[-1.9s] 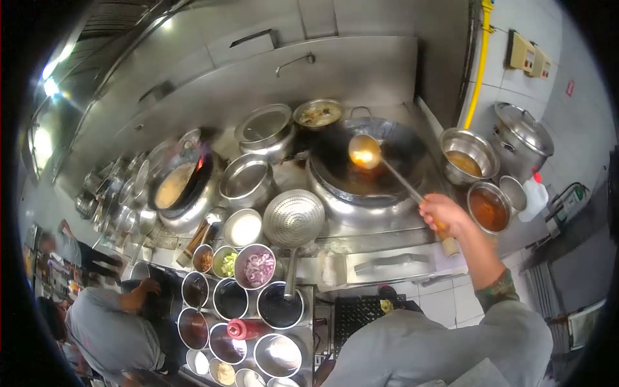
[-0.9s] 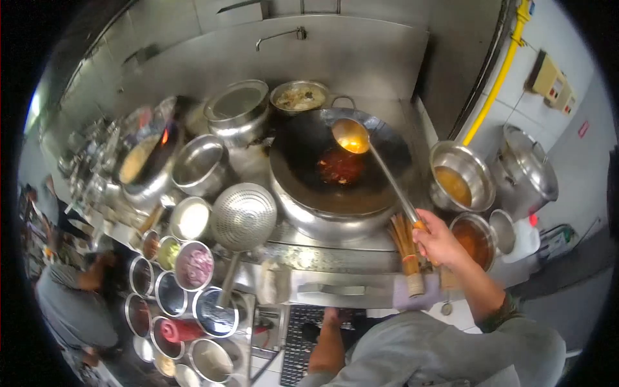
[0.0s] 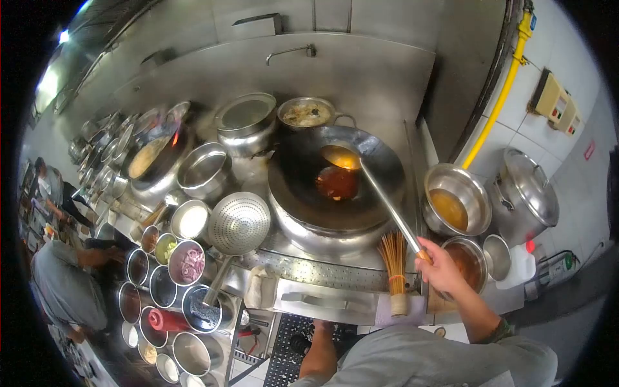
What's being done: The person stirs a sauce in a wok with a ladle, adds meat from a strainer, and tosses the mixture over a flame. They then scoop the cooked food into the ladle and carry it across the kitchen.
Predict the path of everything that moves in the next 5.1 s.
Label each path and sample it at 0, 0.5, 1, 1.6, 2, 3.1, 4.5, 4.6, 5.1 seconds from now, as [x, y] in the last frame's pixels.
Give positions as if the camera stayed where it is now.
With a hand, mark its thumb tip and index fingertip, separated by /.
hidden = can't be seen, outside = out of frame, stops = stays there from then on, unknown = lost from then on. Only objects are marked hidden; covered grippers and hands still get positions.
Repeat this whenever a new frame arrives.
long steel ladle with wooden handle: [378, 190] [376, 189] [374, 190] [375, 192] [374, 187] [389, 188] [461, 203] stops
right hand: [416, 263]/[417, 239] [413, 259]/[413, 237] [411, 259]/[411, 237] [411, 263]/[412, 241] [413, 262]/[412, 238] [425, 258]/[425, 234] [331, 242]/[330, 228] [320, 243]/[320, 231] [319, 227]/[325, 222]

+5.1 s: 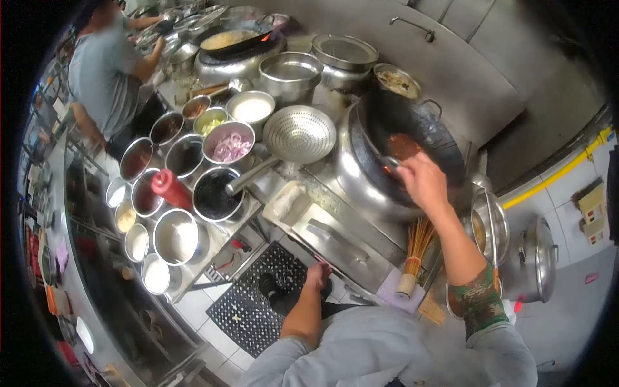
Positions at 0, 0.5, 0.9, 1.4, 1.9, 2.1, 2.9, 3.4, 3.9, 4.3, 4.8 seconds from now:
left hand: [321, 263]/[326, 263] [322, 264]/[327, 264] [301, 283]/[300, 284] [266, 291]/[264, 288] [246, 302]/[244, 301] [233, 314]/[231, 315] [241, 322]/[241, 324] [240, 313]/[240, 315] [239, 324]/[238, 324] stops
right hand: [401, 168]/[405, 168] [397, 173]/[403, 172] [408, 253]/[408, 248] [379, 266]/[381, 256] [352, 258]/[358, 249] stops

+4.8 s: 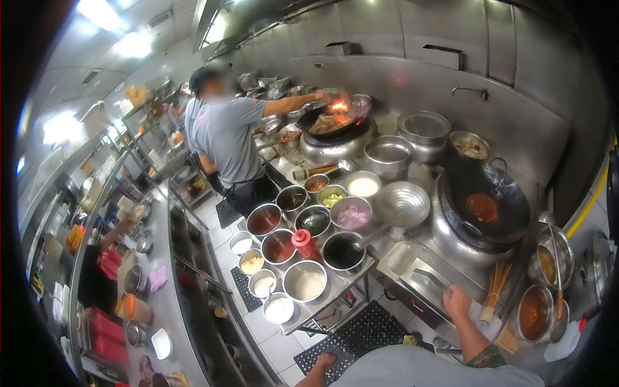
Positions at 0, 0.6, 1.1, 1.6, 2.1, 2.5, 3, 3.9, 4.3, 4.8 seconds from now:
long steel ladle with wooden handle: [557, 259] [557, 259] [557, 259] [557, 259] [557, 259] [557, 259] [557, 259] [555, 236] [517, 220] [504, 221]
left hand: [335, 359]/[333, 361] [338, 358]/[337, 359] [337, 358]/[336, 358] [332, 356]/[330, 357] [333, 348]/[330, 349] [335, 345]/[332, 346] [344, 339]/[340, 340] [350, 345]/[349, 341] [362, 330]/[362, 329] [347, 336]/[347, 335]
right hand: [446, 295]/[450, 290] [446, 296]/[450, 291] [445, 296]/[449, 291] [408, 314]/[405, 316] [419, 307]/[413, 307] [416, 309]/[410, 310] [410, 337]/[412, 339] [554, 284]/[557, 277] [532, 259]/[533, 241] [518, 260]/[521, 243]

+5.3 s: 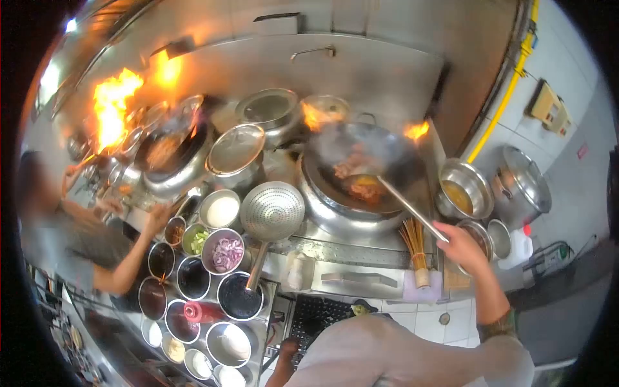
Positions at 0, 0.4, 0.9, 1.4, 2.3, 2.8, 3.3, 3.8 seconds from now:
long steel ladle with wooden handle: [403, 201] [390, 183] [404, 179] [393, 182] [384, 183] [393, 191] [392, 192] [388, 179]
left hand: [299, 343]/[300, 343] [288, 341]/[287, 339] [295, 348]/[292, 347] stops
right hand: [438, 239]/[435, 219] [419, 222]/[417, 201] [421, 223]/[424, 203] [415, 225]/[416, 204] [408, 216]/[409, 196] [430, 243]/[427, 221] [419, 232]/[417, 213] [407, 217]/[409, 196]

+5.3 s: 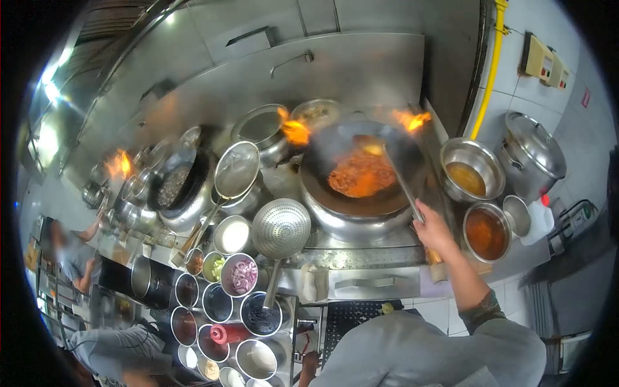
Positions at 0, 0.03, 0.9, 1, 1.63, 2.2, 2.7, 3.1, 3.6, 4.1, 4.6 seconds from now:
long steel ladle with wooden handle: [399, 178] [399, 176] [380, 184] [383, 193] [391, 201] [390, 203] [394, 184] [399, 174] [387, 194] [382, 195] [407, 183]
right hand: [416, 218]/[416, 195] [414, 214]/[414, 191] [402, 221]/[400, 202] [410, 226]/[406, 208] [418, 240]/[416, 220] [417, 249]/[415, 228] [409, 220]/[410, 201] [414, 217]/[416, 198] [414, 230]/[411, 212] [404, 232]/[403, 214] [415, 221]/[418, 202]

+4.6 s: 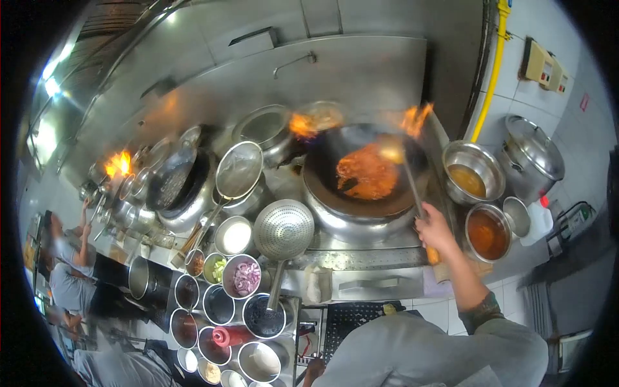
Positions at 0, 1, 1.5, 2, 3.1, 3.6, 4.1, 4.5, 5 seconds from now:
long steel ladle with wooden handle: [411, 184] [391, 197] [392, 191] [405, 174] [392, 193] [431, 201] [401, 184] [397, 192] [387, 195]
left hand: [328, 363]/[326, 360] [325, 359]/[322, 356] [328, 363]/[326, 361] [326, 360]/[326, 360] [323, 350]/[322, 349] [324, 364]/[323, 362] [314, 340]/[319, 337] [327, 372]/[324, 367] [323, 353]/[322, 352]
right hand: [419, 222]/[422, 203] [416, 235]/[412, 217] [409, 223]/[408, 207] [420, 214]/[422, 193] [419, 237]/[415, 217] [476, 240]/[468, 217] [409, 218]/[413, 201] [420, 232]/[420, 213] [412, 234]/[408, 215]

